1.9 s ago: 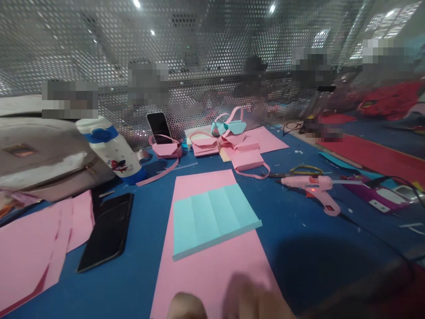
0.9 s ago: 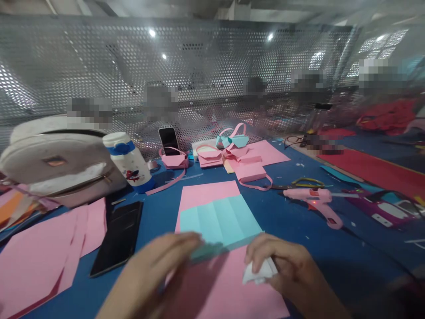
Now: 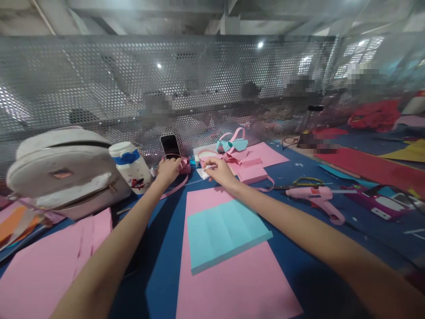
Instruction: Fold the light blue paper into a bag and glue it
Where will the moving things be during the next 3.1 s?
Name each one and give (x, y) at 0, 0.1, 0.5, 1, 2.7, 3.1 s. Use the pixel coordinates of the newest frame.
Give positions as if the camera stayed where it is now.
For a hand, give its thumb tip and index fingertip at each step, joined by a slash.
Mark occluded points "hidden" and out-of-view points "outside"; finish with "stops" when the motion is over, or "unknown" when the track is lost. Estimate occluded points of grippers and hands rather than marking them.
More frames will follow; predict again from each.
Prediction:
crumpled white tissue: (204, 172) (199, 167) (185, 159) hidden hidden hidden
left hand: (183, 168)/(182, 161) (182, 165)/(181, 159) (181, 158)/(180, 153) (183, 158)/(182, 154) unknown
right hand: (202, 169)/(201, 167) (193, 160)/(194, 157) (181, 158)/(183, 153) unknown

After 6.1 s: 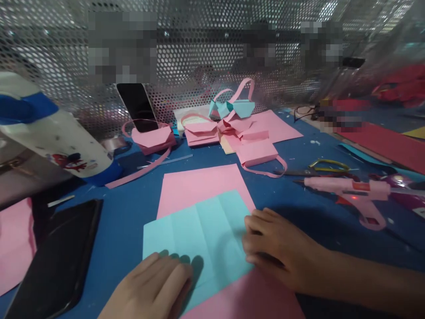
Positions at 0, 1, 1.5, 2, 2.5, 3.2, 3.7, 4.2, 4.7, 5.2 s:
light blue creased paper: (198, 248) (199, 248) (202, 257) (206, 255) (207, 252) (199, 246) (194, 242) stops
left hand: (188, 284)/(184, 295) (199, 310)/(227, 289) outside unknown
right hand: (249, 255)/(256, 260) (239, 288)/(230, 281) (250, 291)/(230, 279) (289, 271)/(258, 262) (290, 270)/(267, 265) (258, 265)/(263, 271) (241, 259)/(244, 241) (244, 259)/(247, 249) (245, 261)/(248, 255) (239, 263)/(243, 243)

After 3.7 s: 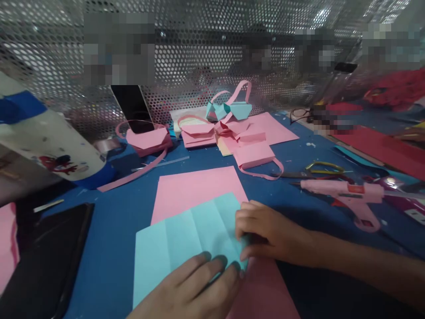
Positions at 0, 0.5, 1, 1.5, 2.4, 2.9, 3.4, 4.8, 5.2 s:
light blue creased paper: (189, 248) (191, 250) (191, 250) (191, 250) (191, 247) (192, 249) (194, 247) (204, 239) (229, 266)
left hand: (226, 298)/(244, 279) (230, 302)/(246, 280) (230, 305)/(246, 281) (232, 310)/(247, 284) (233, 298)/(253, 281) (234, 310)/(252, 280) (231, 311)/(251, 277) (246, 276)/(252, 258) outside/(274, 306)
right hand: (238, 266)/(241, 246) (241, 266)/(244, 255) (242, 267)/(245, 261) (236, 269)/(240, 248) (237, 257)/(238, 248) (231, 246)/(236, 241) (237, 226)/(238, 227) (278, 241)/(268, 239) (283, 305)/(268, 282)

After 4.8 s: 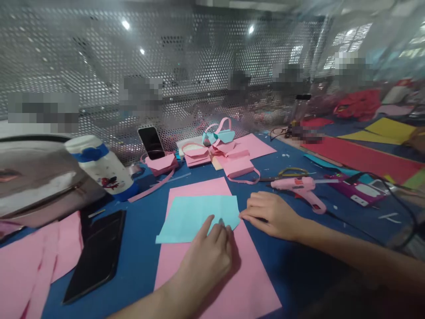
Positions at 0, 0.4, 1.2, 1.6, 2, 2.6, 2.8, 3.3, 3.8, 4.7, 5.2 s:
light blue creased paper: (200, 219) (208, 218) (230, 271) (249, 274) (252, 270) (224, 263) (228, 263) (228, 255) (225, 254) (228, 254) (229, 253)
left hand: (224, 237)/(231, 230) (219, 237)/(230, 235) (197, 273)/(211, 275) (220, 313)/(233, 296) (225, 292)/(231, 262) (209, 255)/(213, 229) (210, 260)/(214, 232) (210, 258)/(217, 233) (210, 254)/(215, 232) (208, 248)/(226, 243) (210, 251)/(228, 245)
right hand: (244, 215)/(242, 219) (238, 239)/(234, 234) (231, 215)/(225, 202) (212, 225)/(214, 211) (216, 234)/(210, 219) (217, 220)/(216, 216) (219, 229)/(219, 222) (221, 232)/(221, 230) (226, 234)/(219, 236) (230, 238)/(221, 238) (229, 233)/(227, 237)

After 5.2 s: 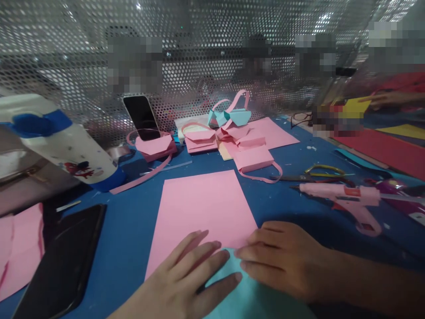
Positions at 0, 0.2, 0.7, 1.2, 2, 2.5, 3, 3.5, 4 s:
light blue creased paper: (247, 299) (245, 295) (247, 298) (249, 303) outside outside outside outside (245, 308)
left hand: (217, 287)/(242, 278) (215, 285)/(239, 275) (218, 286)/(244, 276) (220, 289)/(244, 276) (203, 288)/(246, 279) (206, 291)/(247, 283) (179, 299)/(197, 253) (180, 308)/(175, 290) (204, 288)/(184, 284)
right hand: (250, 267)/(243, 267) (250, 269)/(244, 269) (253, 271)/(248, 273) (248, 275)/(244, 272) (235, 265)/(226, 250) (280, 279)/(271, 272) (249, 296)/(248, 260) (248, 261)/(263, 252) (265, 265)/(273, 244)

